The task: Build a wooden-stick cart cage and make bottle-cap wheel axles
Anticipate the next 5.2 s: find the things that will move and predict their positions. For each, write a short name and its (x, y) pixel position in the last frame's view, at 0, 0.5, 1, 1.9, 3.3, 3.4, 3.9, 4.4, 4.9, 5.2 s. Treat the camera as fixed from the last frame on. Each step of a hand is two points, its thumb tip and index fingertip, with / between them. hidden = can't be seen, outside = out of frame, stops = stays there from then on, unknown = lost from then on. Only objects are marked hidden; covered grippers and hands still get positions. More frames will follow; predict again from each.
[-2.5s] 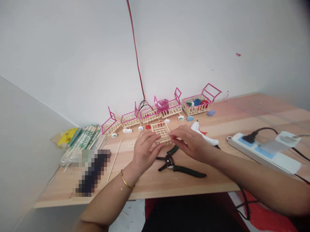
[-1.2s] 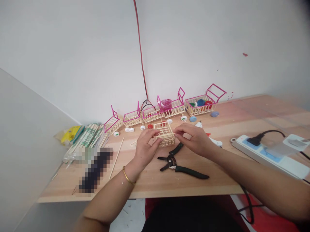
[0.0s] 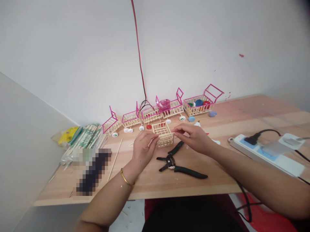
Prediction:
white hot glue gun: (205, 135) (205, 135) (205, 135) (205, 135) (205, 135) (205, 135) (205, 135) (199, 133) (213, 129) (209, 133)
right hand: (177, 134)/(173, 133) (177, 134)/(174, 134) (177, 134)/(174, 134) (177, 135)/(174, 134) (176, 134)/(174, 135) (177, 135)/(174, 135) (195, 121)/(195, 119) (201, 138)/(202, 134) (201, 141)/(209, 142) (201, 145)/(209, 145)

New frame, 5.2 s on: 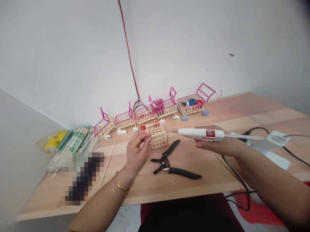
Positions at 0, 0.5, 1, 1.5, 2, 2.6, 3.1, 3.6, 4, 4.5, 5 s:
white hot glue gun: (201, 134) (194, 135) (193, 135) (194, 135) (201, 133) (173, 143) (173, 142) (186, 134) (190, 131) hidden hidden
short wooden stick: (155, 134) (149, 129) (149, 130) (150, 130) (149, 131) (148, 132) (148, 132) (148, 132) (147, 132) (155, 135) (156, 134)
left hand: (150, 138)/(151, 136) (144, 134)/(144, 136) (144, 134)/(144, 135) (145, 134)/(145, 135) (146, 134)/(145, 135) (145, 135)/(144, 135) (145, 135)/(145, 135) (144, 135)/(144, 135) (141, 136)/(142, 134) (146, 140)/(149, 136) (146, 139)/(149, 137)
right hand: (194, 146)/(202, 145) (188, 145)/(198, 146) (187, 145)/(195, 146) (188, 145)/(197, 147) (193, 144)/(204, 145) (169, 151)/(180, 151) (169, 150)/(179, 150) (183, 144)/(194, 139) (194, 136)/(197, 132) (166, 134)/(166, 135) (169, 130)/(169, 133)

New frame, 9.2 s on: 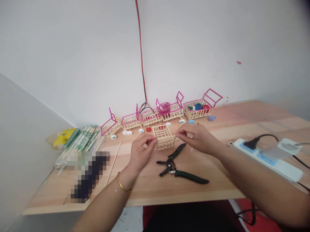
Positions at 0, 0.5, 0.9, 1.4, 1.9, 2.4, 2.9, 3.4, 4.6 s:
unpainted wooden-stick cart cage: (164, 138) (164, 138) (164, 138) (164, 138) (164, 138) (163, 138) (162, 137) (166, 132) (166, 131)
left hand: (156, 140)/(158, 141) (156, 140)/(157, 141) (156, 140)/(158, 141) (156, 140)/(157, 141) (156, 140)/(157, 141) (153, 139)/(154, 132) (156, 144)/(156, 137) (157, 141)/(156, 133) (162, 148)/(159, 134)
right hand: (179, 135)/(179, 137) (179, 135)/(179, 137) (178, 134)/(179, 137) (179, 135)/(179, 137) (179, 133)/(178, 136) (178, 141)/(174, 136) (175, 142)/(175, 140) (175, 136)/(175, 133) (175, 135)/(173, 132)

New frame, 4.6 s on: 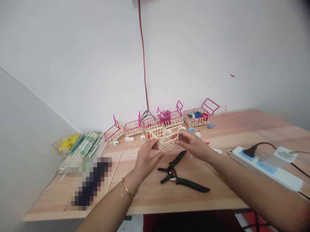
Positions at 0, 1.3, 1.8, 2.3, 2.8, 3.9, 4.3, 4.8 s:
unpainted wooden-stick cart cage: (167, 138) (163, 143) (165, 144) (168, 152) (167, 155) (167, 159) stops
left hand: (163, 154)/(160, 140) (160, 148)/(161, 137) (167, 155)/(162, 136) (159, 144)/(165, 139) (163, 149)/(166, 147) (157, 144)/(156, 142) (156, 142)/(156, 140) (157, 141)/(156, 143)
right hand: (175, 142)/(173, 139) (181, 130)/(177, 134) (172, 138)/(173, 139) (172, 142)/(174, 146) (170, 144)/(174, 148) (169, 149)/(177, 153) (169, 149)/(176, 152) (169, 149)/(174, 152)

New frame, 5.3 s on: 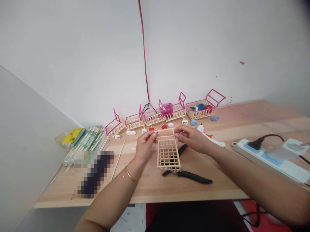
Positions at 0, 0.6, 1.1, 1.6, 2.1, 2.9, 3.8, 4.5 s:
unpainted wooden-stick cart cage: (168, 153) (168, 154) (168, 154) (169, 154) (169, 154) (168, 154) (172, 141) (171, 137)
left hand: (156, 134)/(158, 133) (155, 133)/(157, 134) (153, 132)/(156, 135) (155, 132)/(157, 135) (155, 132)/(157, 135) (154, 132)/(156, 133) (143, 128)/(145, 138) (122, 124)/(123, 130)
right hand: (174, 135)/(174, 135) (173, 137)/(174, 140) (173, 137)/(175, 140) (174, 137)/(175, 141) (173, 137)/(175, 141) (172, 139)/(174, 140) (179, 129)/(181, 134) (179, 128)/(183, 132)

